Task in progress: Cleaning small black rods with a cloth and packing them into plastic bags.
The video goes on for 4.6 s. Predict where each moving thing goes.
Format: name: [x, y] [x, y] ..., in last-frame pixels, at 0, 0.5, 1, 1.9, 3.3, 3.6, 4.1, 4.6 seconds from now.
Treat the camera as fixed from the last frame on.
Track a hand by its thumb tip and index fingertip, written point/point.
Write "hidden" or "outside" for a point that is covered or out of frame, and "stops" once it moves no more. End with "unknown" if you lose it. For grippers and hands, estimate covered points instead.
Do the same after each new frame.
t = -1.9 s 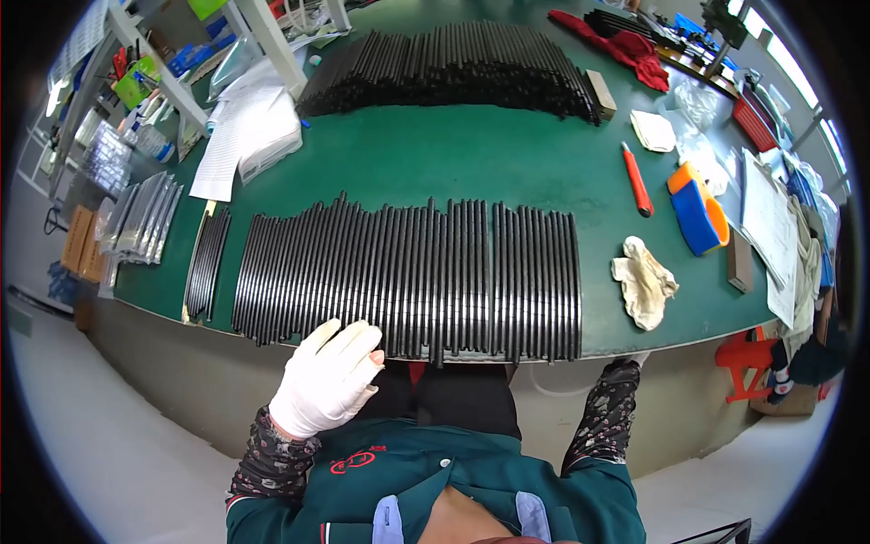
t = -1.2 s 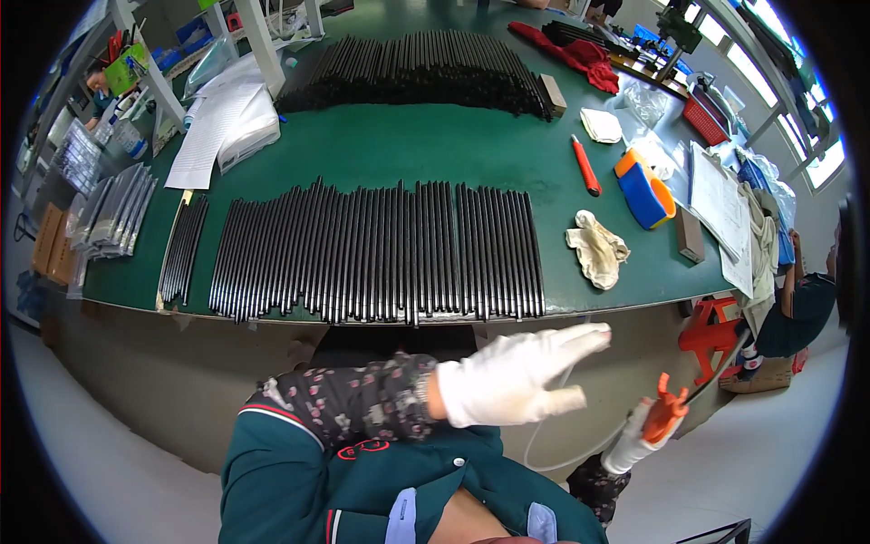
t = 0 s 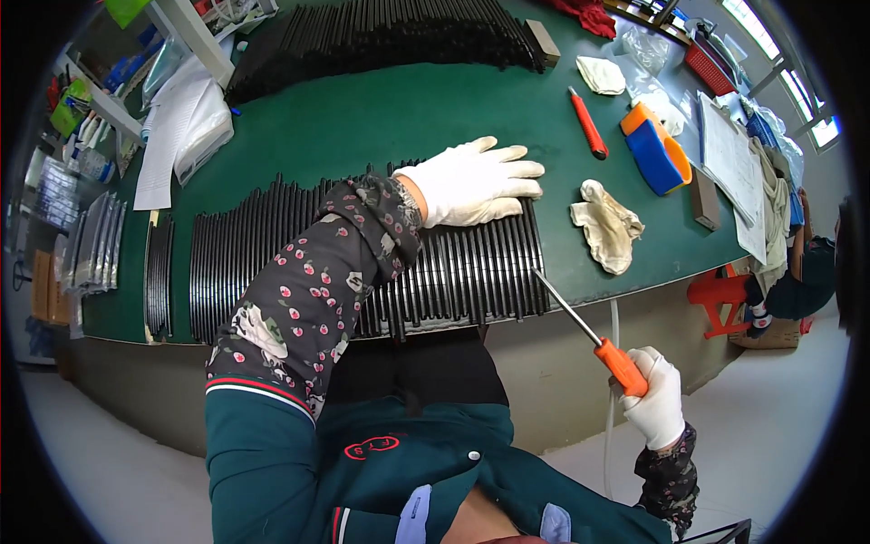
orange air blow gun: [620, 366] [624, 364] [574, 385] [515, 355] [417, 315] [403, 336] [469, 317] [432, 345]
row of black rods: [381, 272] [381, 272] [368, 272] [334, 257] [319, 253] stops
left hand: [518, 212]/[533, 189] [519, 212]/[534, 190] [389, 244]/[415, 186] [284, 272]/[292, 215] unknown
right hand: [620, 383]/[625, 365] [620, 386]/[626, 367] [592, 396]/[594, 369] [535, 378]/[528, 343] [440, 328]/[434, 304] [431, 339]/[420, 312] [493, 330]/[480, 299] [457, 345]/[449, 317]

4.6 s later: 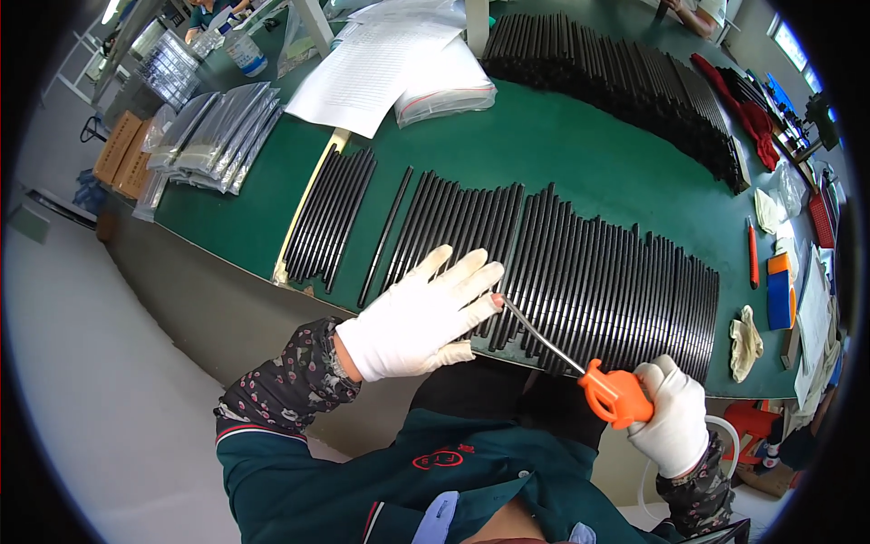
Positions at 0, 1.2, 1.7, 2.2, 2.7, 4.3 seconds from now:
orange air blow gun: [616, 396] [675, 402] [669, 411] [660, 412] [706, 412] [733, 426]
row of black rods: [551, 276] [556, 292] [556, 290] [560, 283] [573, 283] [583, 280]
left hand: [463, 354]/[493, 302] [544, 211]/[538, 198] [578, 228]/[574, 213] [545, 399]/[588, 356] [550, 406]/[591, 353] [660, 403]/[693, 366]
right hand: [635, 401]/[642, 378] [675, 415]/[692, 392] [673, 424]/[685, 400] [667, 422]/[673, 408] [696, 425]/[710, 405] [718, 445]/[728, 429]

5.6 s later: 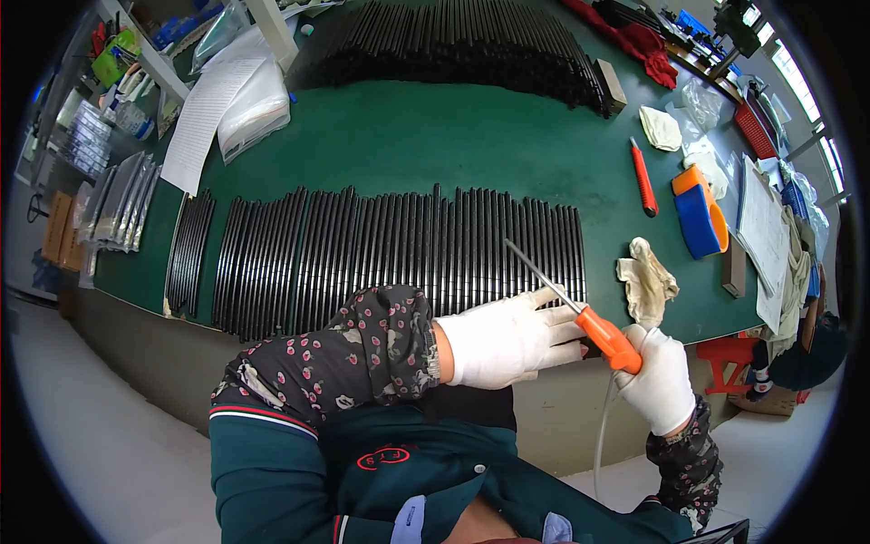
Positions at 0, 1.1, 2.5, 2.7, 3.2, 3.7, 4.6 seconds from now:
orange air blow gun: [608, 339] [647, 356] [536, 374] [537, 364] [537, 359] [537, 362] [541, 309]
row of black rods: [401, 261] [418, 262] [359, 263] [360, 260] [364, 261] [356, 263] hidden
left hand: [535, 374]/[582, 346] [532, 373]/[578, 348] [380, 367]/[400, 315] [386, 366]/[404, 315] [402, 373]/[425, 321] [395, 378]/[414, 320] unknown
right hand: [613, 364]/[621, 349] [640, 384]/[646, 373] [543, 397]/[545, 373] [546, 393]/[548, 364] [548, 386]/[553, 358] [548, 389]/[552, 359] [549, 349]/[561, 327]

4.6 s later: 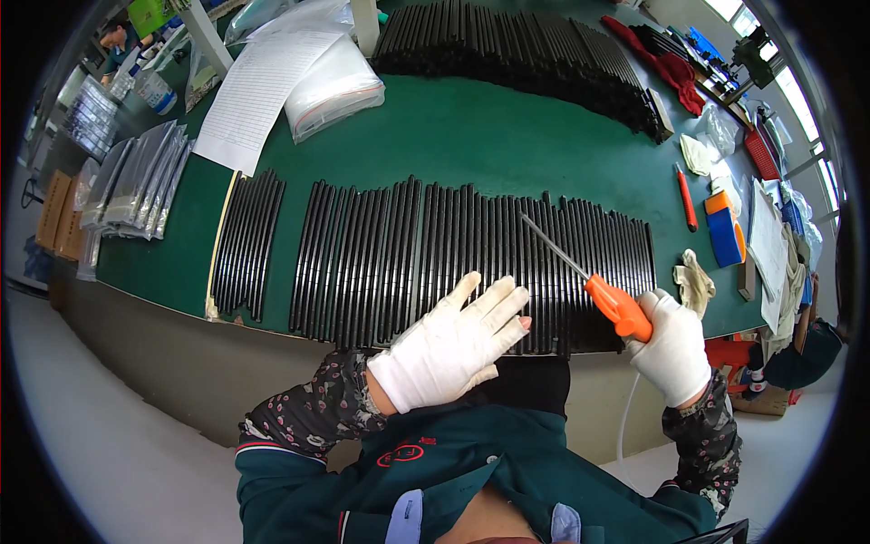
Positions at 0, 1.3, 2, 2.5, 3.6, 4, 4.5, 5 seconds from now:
orange air blow gun: [618, 307] [574, 323] [629, 363] [623, 360] [646, 403] [663, 413] [670, 380] [645, 316]
row of black rods: hidden [467, 263] [482, 265] [489, 269] [512, 270] [530, 250] stops
right hand: [625, 341]/[636, 322] [594, 341]/[603, 327] [636, 383]/[641, 358] [631, 381]/[637, 362] [641, 409]/[654, 388] [650, 408]/[665, 392] [668, 364]/[665, 354] [642, 304]/[643, 293]

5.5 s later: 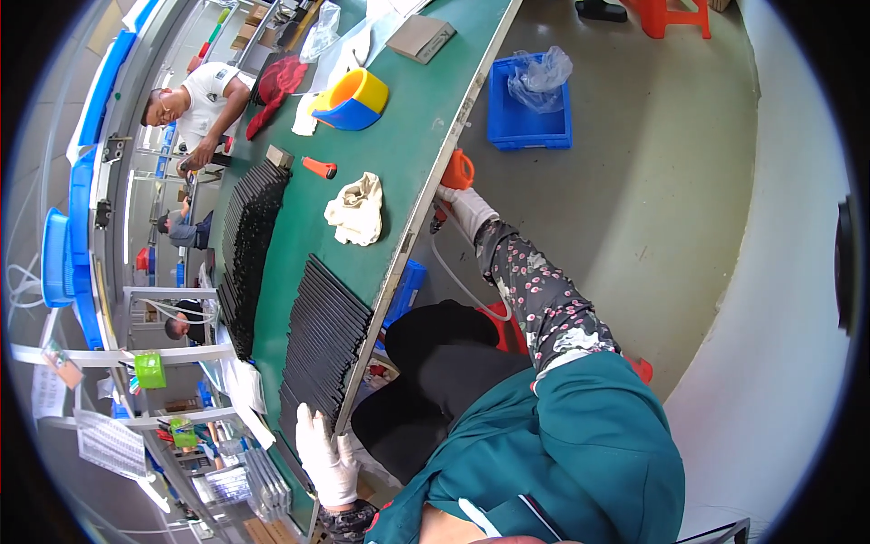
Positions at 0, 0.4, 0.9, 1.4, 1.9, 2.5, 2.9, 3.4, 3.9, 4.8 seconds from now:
orange air blow gun: [457, 171] [441, 176] [471, 162] [476, 151] [448, 162] [469, 179] hidden hidden hidden hidden
row of black rods: [321, 347] [321, 347] [321, 347] [321, 347] [321, 347] [321, 347] [321, 347] [321, 347] [333, 366] [340, 368]
left hand: [340, 439]/[317, 415] [332, 442]/[309, 420] [327, 437]/[306, 411] [331, 446]/[309, 423] [330, 449]/[308, 425] [338, 453]/[316, 432] [340, 425]/[307, 403] [360, 401]/[328, 378] [368, 403]/[327, 377] [321, 319]/[302, 294]
right hand: [431, 180]/[427, 179] [417, 194]/[418, 191] [448, 174]/[444, 180] [455, 162]/[451, 165] [427, 173]/[426, 178] [443, 193]/[450, 183] [494, 174]/[492, 162] [353, 264]/[339, 250] [362, 259]/[347, 246] [410, 348]/[351, 293]

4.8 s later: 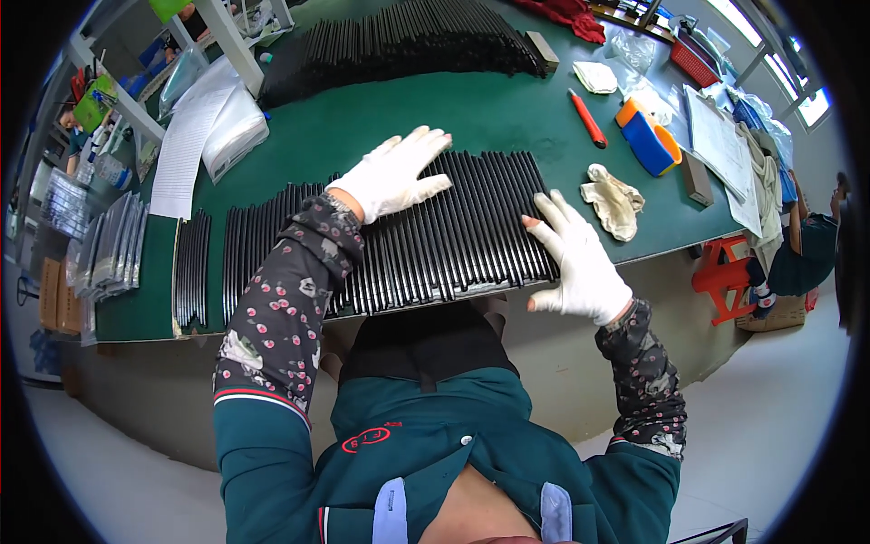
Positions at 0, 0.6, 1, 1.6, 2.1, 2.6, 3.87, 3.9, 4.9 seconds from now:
stained off-white cloth: [613, 201] [613, 201] [613, 201] [546, 282] [543, 349] [537, 312] [456, 378] [454, 384] [380, 294]
row of black rods: [401, 238] [407, 242] [420, 244] [421, 243] [415, 247] [404, 248] [395, 252] [395, 252] [387, 249]
left hand: [445, 184]/[440, 139] [458, 191]/[467, 152] [527, 219]/[544, 178] [549, 220]/[553, 193] [554, 221]/[554, 193] [542, 206]/[553, 161] [479, 193]/[483, 146] [469, 182]/[469, 137] [453, 194]/[456, 154]
right hand: [521, 305]/[530, 218] [510, 297]/[524, 218] [587, 235]/[600, 179] [557, 302]/[542, 292] [562, 336]/[551, 335] [567, 321]/[556, 303] [479, 379]/[457, 366] [476, 386]/[453, 374] [408, 309]/[388, 288]

